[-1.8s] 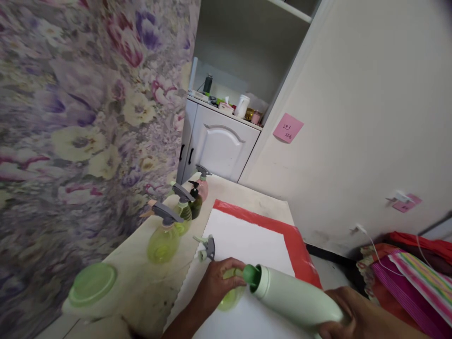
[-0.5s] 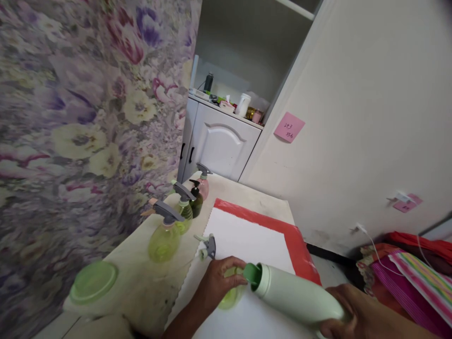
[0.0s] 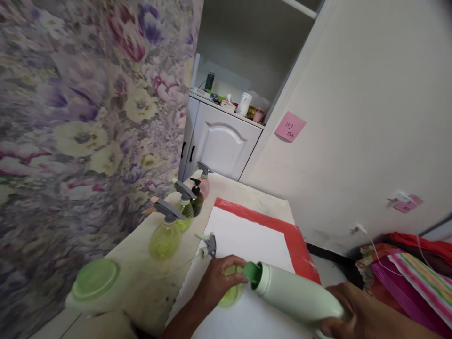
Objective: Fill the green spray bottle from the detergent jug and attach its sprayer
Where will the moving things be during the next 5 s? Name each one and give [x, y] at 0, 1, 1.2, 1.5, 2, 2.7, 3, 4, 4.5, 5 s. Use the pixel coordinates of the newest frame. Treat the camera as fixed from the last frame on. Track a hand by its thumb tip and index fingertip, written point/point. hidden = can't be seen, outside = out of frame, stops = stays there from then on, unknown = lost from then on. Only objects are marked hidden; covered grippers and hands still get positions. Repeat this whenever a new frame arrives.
right hand: [329, 333]/[323, 324] [326, 330]/[324, 323] [327, 330]/[323, 323] [327, 331]/[325, 325] [330, 334]/[327, 328] [329, 331]/[330, 330] [330, 331]/[330, 329] [329, 331]/[330, 329] [330, 330]/[330, 328] [329, 328]/[324, 320]

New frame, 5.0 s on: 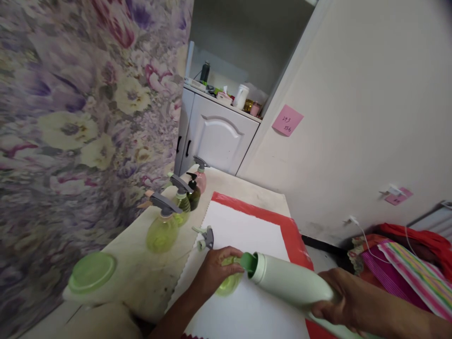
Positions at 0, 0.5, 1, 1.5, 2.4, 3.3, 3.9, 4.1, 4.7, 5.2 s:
pale green detergent jug: [299, 287] [300, 287] [299, 287] [296, 294] [257, 215] [253, 217] stops
translucent green spray bottle: [227, 279] [227, 278] [226, 279] [226, 279] [228, 273] [225, 274] [224, 275] [232, 280] [239, 288] [239, 287]
gray trigger sprayer head: [208, 236] [208, 236] [208, 236] [208, 236] [208, 236] [210, 235] [205, 238] [204, 237] [194, 220] [244, 216]
left hand: [243, 269]/[244, 260] [243, 269]/[243, 260] [243, 268]/[243, 259] [241, 265]/[242, 257] [236, 269]/[242, 256] [213, 240]/[218, 240] [202, 250]/[203, 241] [200, 247]/[202, 243] [206, 238]/[201, 232] [280, 248]/[268, 230]
right hand: [319, 311]/[315, 304] [319, 310]/[315, 305] [319, 311]/[316, 309] [310, 317]/[306, 302] [281, 212]/[273, 229] [239, 290]/[247, 263] [224, 298]/[235, 259] [233, 304]/[242, 265] [235, 315]/[248, 271] [234, 311]/[249, 270]

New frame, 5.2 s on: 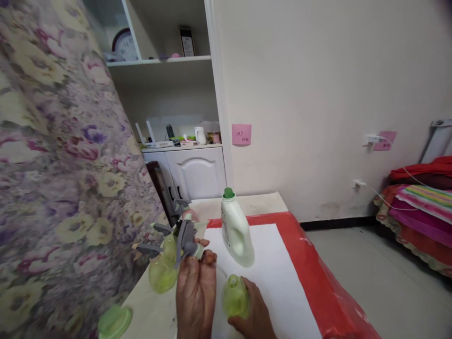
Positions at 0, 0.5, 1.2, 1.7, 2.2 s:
gray trigger sprayer head: [186, 240] [216, 252] [230, 272] [230, 272] [223, 265]
left hand: [194, 255]/[194, 245] [224, 261]/[219, 253] [234, 281]/[231, 272] [236, 283]/[233, 278] [230, 279]/[230, 271]

